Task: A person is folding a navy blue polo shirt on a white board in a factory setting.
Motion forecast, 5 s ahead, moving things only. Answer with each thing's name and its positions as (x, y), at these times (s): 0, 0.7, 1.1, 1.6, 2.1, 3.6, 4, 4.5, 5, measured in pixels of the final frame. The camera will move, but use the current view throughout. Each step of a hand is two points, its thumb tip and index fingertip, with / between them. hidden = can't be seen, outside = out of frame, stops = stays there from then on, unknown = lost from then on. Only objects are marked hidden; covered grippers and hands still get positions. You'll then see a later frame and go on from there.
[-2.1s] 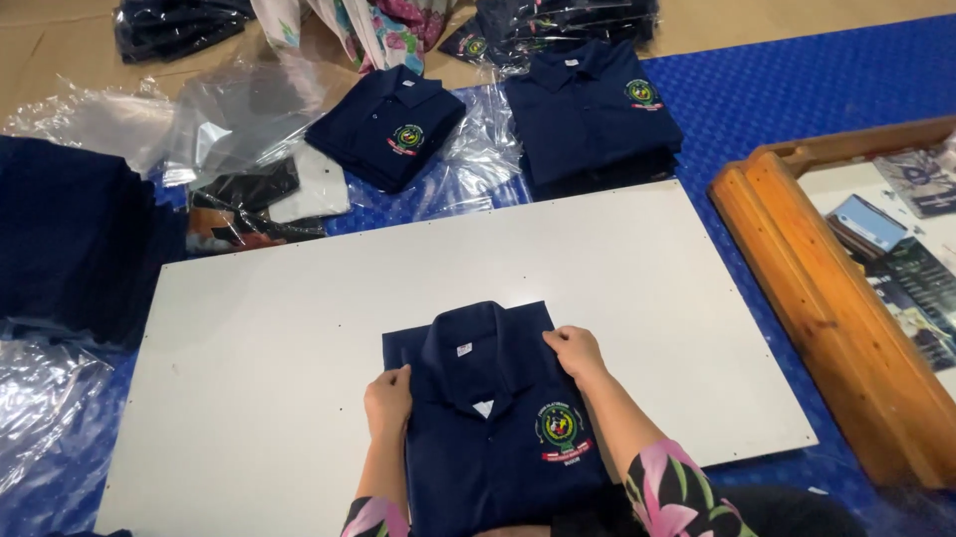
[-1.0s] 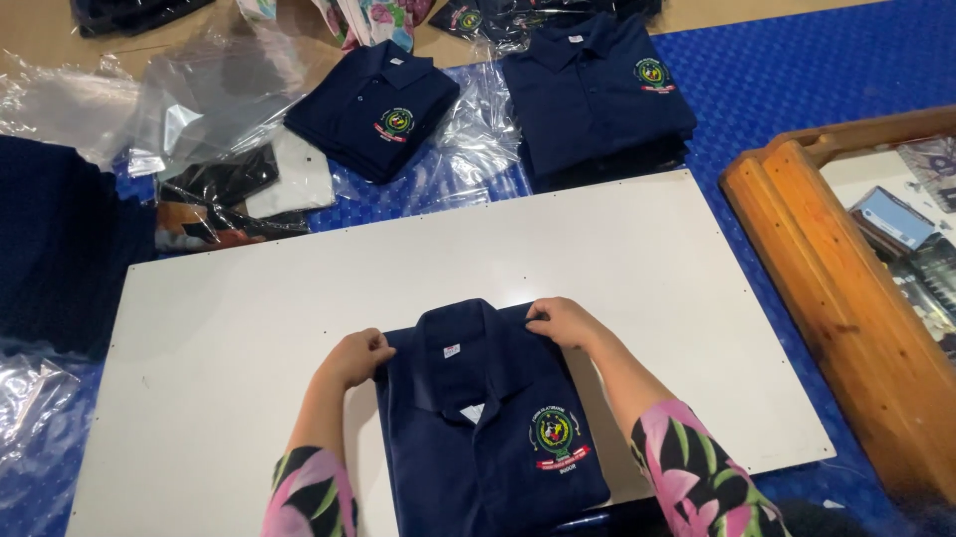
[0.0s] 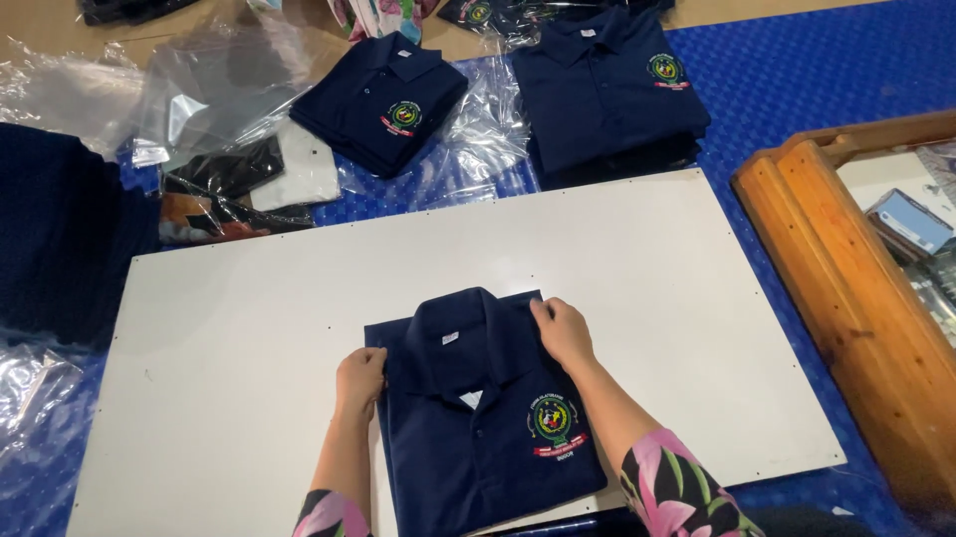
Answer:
navy blue polo shirt with embroidered crest: (480, 412) (466, 402) (469, 391) (467, 390) (480, 426) (498, 442) stops
left hand: (383, 353)/(383, 359) (366, 333)/(362, 342) (368, 318)/(360, 320) (404, 385)/(383, 357) (489, 495)/(447, 441) (486, 433)/(482, 413) (480, 418)/(483, 400) (485, 416)/(479, 404) (472, 414)/(473, 406)
right hand: (532, 302)/(538, 316) (528, 295)/(532, 304) (539, 294)/(542, 303) (513, 378)/(529, 342) (514, 476)/(529, 407) (497, 434)/(489, 413) (500, 427)/(496, 413) (492, 426)/(492, 414) (490, 425)/(486, 414)

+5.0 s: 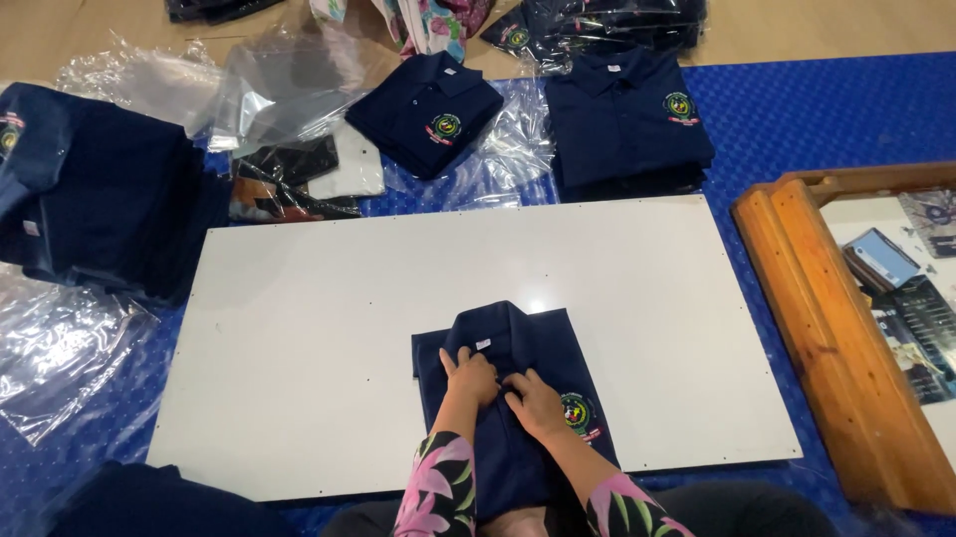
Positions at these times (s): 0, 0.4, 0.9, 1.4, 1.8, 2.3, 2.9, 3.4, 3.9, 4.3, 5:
right hand: (507, 391)/(504, 383) (506, 392)/(502, 383) (509, 393)/(507, 386) (501, 390)/(505, 384) (513, 389)/(507, 374) (511, 387)/(510, 361) (497, 390)/(503, 391) stops

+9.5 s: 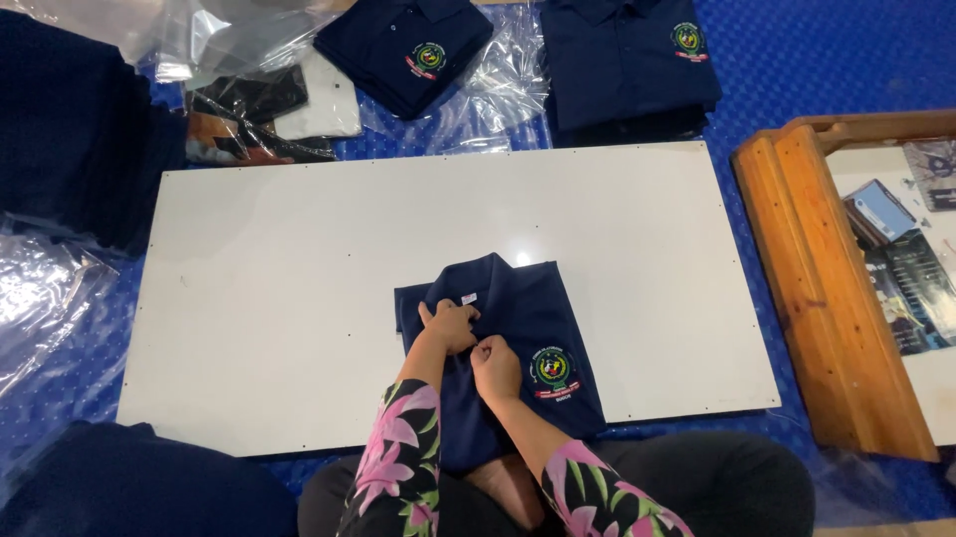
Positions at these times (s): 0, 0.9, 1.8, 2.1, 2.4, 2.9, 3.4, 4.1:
left hand: (474, 338)/(478, 317) (471, 341)/(477, 320) (474, 335)/(479, 315) (473, 338)/(481, 319) (474, 339)/(474, 316) (400, 350)/(400, 347) (417, 298)/(410, 299) (413, 319)/(401, 326)
right hand: (480, 347)/(483, 349) (483, 340)/(481, 345) (485, 338)/(483, 347) (484, 336)/(482, 344) (482, 337)/(481, 342) (525, 349)/(541, 319) (520, 318)/(527, 293) (552, 294)/(563, 292)

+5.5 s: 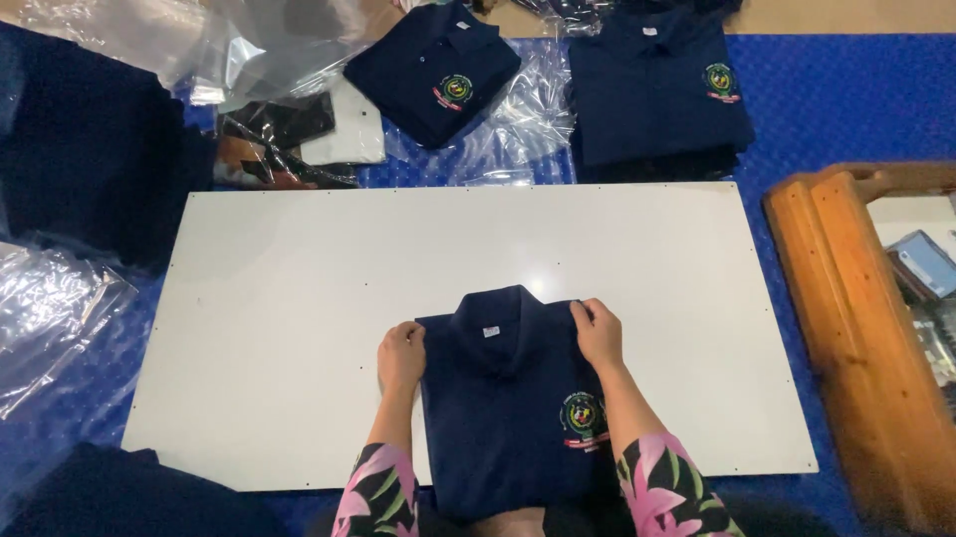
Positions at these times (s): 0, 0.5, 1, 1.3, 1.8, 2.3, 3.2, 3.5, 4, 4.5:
left hand: (420, 330)/(420, 328) (413, 315)/(413, 327) (461, 356)/(439, 330) (412, 363)/(390, 347) (423, 439)/(424, 452) (404, 449)/(402, 449) (403, 416)/(402, 422) (400, 408)/(403, 409) (414, 340)/(410, 343) (412, 313)/(410, 319)
right hand: (575, 303)/(575, 315) (570, 296)/(574, 310) (527, 338)/(545, 306) (580, 315)/(583, 297) (538, 450)/(552, 407) (563, 438)/(585, 399) (603, 397)/(595, 409) (598, 394)/(597, 401) (581, 331)/(581, 334) (586, 299)/(586, 308)

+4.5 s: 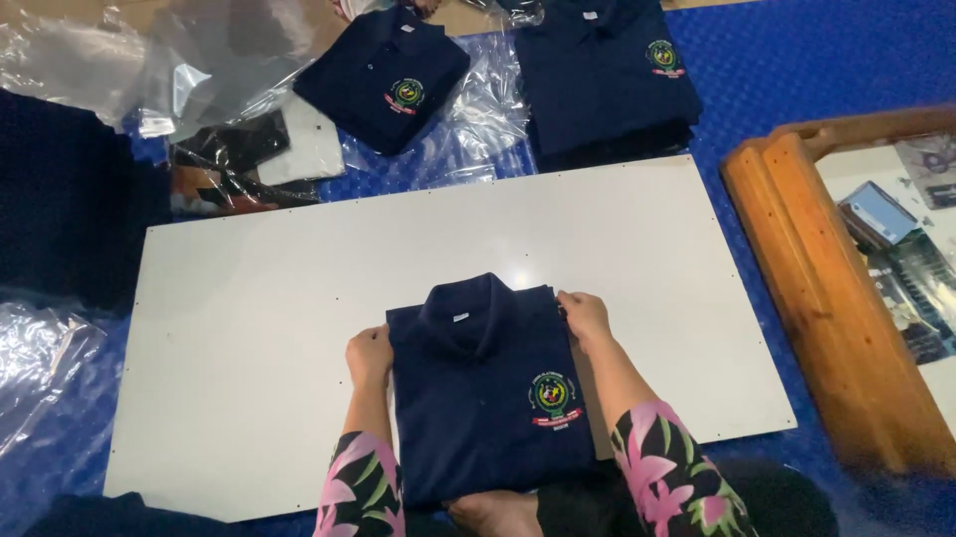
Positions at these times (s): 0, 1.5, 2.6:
left hand: (386, 326)/(385, 332) (401, 348)/(381, 328) (395, 442)/(394, 444)
right hand: (556, 291)/(558, 299) (548, 313)/(557, 290) (562, 426)/(568, 412)

